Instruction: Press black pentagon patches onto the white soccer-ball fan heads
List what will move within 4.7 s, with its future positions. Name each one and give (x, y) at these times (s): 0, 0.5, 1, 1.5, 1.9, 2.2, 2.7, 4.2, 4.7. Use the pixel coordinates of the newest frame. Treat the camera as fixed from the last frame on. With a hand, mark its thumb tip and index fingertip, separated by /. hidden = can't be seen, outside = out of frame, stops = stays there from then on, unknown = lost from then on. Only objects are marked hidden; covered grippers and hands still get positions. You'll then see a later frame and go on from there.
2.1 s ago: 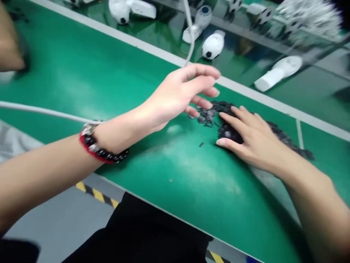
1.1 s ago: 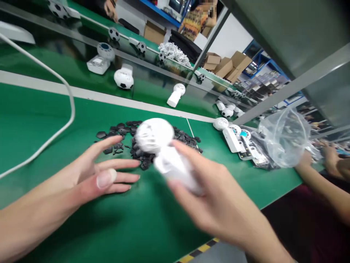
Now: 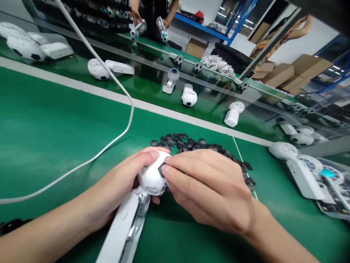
white soccer-ball handheld fan: (139, 201) (132, 196) (144, 181) (120, 181) (123, 186) (131, 179) (129, 176) (143, 180) (145, 186)
white soccer-ball handheld fan: (171, 80) (171, 80) (171, 80) (171, 80) (171, 80) (171, 80) (184, 84) (159, 115) (159, 115)
black pentagon patch: (163, 169) (160, 160) hidden hidden hidden hidden hidden (150, 138) (153, 141)
left hand: (163, 150)/(166, 154) (175, 160)/(161, 143) unknown
right hand: (170, 183)/(163, 179) (175, 154)/(169, 129) unknown

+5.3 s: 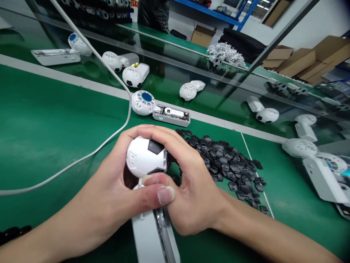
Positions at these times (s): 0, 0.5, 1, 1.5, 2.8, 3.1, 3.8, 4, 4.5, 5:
white soccer-ball handheld fan: (150, 188) (135, 184) (129, 193) (131, 201) (100, 217) (120, 229) (161, 141) (165, 125) (142, 123) (144, 115)
black pentagon patch: (155, 147) (140, 140) hidden hidden hidden hidden hidden hidden hidden hidden
black pentagon patch: hidden hidden (166, 150) (149, 140) hidden hidden hidden hidden hidden hidden
left hand: (177, 178)/(158, 134) (167, 138)/(148, 127) (151, 130)/(148, 135) (147, 134)/(152, 141) unknown
right hand: (151, 174)/(135, 138) (183, 135)/(181, 139) (167, 151)/(171, 152) (158, 144)/(142, 139) (127, 204)/(93, 176) (129, 206)/(102, 170) (197, 135)/(161, 111) (196, 121)/(192, 91) (163, 149)/(160, 151) (142, 169)/(163, 154)

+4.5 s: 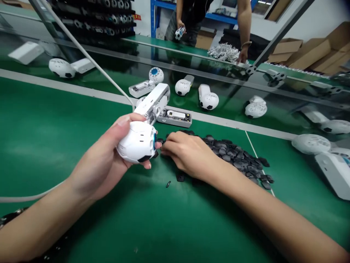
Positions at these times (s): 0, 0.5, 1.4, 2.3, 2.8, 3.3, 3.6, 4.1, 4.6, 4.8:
white soccer-ball handheld fan: (145, 124) (147, 117) (153, 118) (142, 105) (158, 118) (155, 123) (148, 118) (157, 111) (138, 126) (160, 123)
black pentagon patch: hidden (153, 152) hidden (158, 146) (164, 167) (155, 178) (149, 177) hidden hidden hidden
black pentagon patch: hidden hidden hidden (176, 140) (179, 128) (156, 153) (155, 153) (154, 152) hidden hidden
left hand: (137, 118)/(145, 120) (141, 138)/(147, 130) (172, 194)/(154, 144) (146, 127)/(153, 121) (157, 143)/(166, 133) (150, 149)/(164, 143) (158, 145)/(165, 143) (145, 149)/(153, 140) (152, 170)/(149, 151) (155, 157)/(156, 137)
right hand: (166, 148)/(164, 150) (145, 161)/(162, 149) (130, 181)/(140, 126) (176, 137)/(179, 140) (180, 126)/(176, 128) (168, 168)/(149, 169) (164, 161)/(147, 161) (136, 157)/(139, 132) (134, 180)/(139, 132) (147, 164)/(146, 135)

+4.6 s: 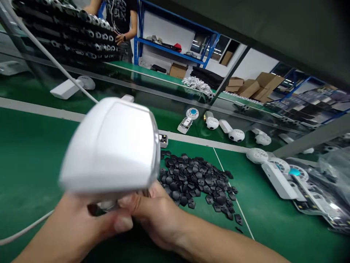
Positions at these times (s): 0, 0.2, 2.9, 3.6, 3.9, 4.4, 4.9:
white soccer-ball handheld fan: (112, 157) (130, 155) (186, 115) stops
white soccer-ball handheld fan: (188, 121) (188, 121) (195, 115) (119, 213) (118, 220) (107, 229) (102, 229)
black pentagon patch: hidden hidden hidden hidden (150, 169) (132, 184) (124, 183)
left hand: (124, 203)/(123, 181) (128, 188)/(132, 164) (132, 173)/(136, 159) (136, 169)/(136, 170) (138, 169)/(140, 178) (136, 169)/(141, 169) (140, 184)/(133, 163)
right hand: (100, 222)/(113, 164) (116, 200)/(120, 165) (192, 121)/(194, 113) (160, 166)/(157, 171) (151, 167)/(147, 168) (136, 205)/(129, 194) (140, 188)/(131, 174)

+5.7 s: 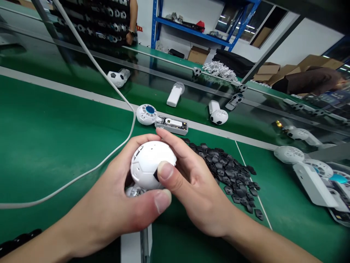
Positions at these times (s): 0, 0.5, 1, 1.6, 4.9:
white soccer-ball handheld fan: (145, 191) (138, 190) (140, 195) (141, 200) hidden
black pentagon patch: (157, 175) (151, 191) (144, 177) (139, 166) hidden
right hand: (151, 168)/(154, 130) (144, 187)/(125, 137) (159, 152)/(151, 139) (177, 142)/(172, 148) (181, 163)/(187, 165)

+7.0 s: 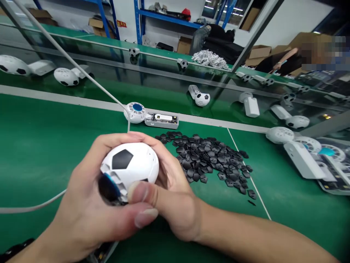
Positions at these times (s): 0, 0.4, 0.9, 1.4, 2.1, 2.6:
white soccer-ball handheld fan: (123, 186) (121, 187) (126, 185) (125, 199) (130, 198) (116, 203)
black pentagon patch: (122, 159) (122, 135) (114, 140) hidden hidden hidden
black pentagon patch: (143, 181) (135, 150) (125, 136) hidden hidden hidden
black pentagon patch: hidden hidden (174, 139) (146, 150) (142, 158) hidden
left hand: (162, 200)/(135, 143) (132, 139)/(132, 130) (137, 140)/(135, 136) (134, 132)/(145, 147) (144, 146)/(145, 143) (148, 152)/(148, 154)

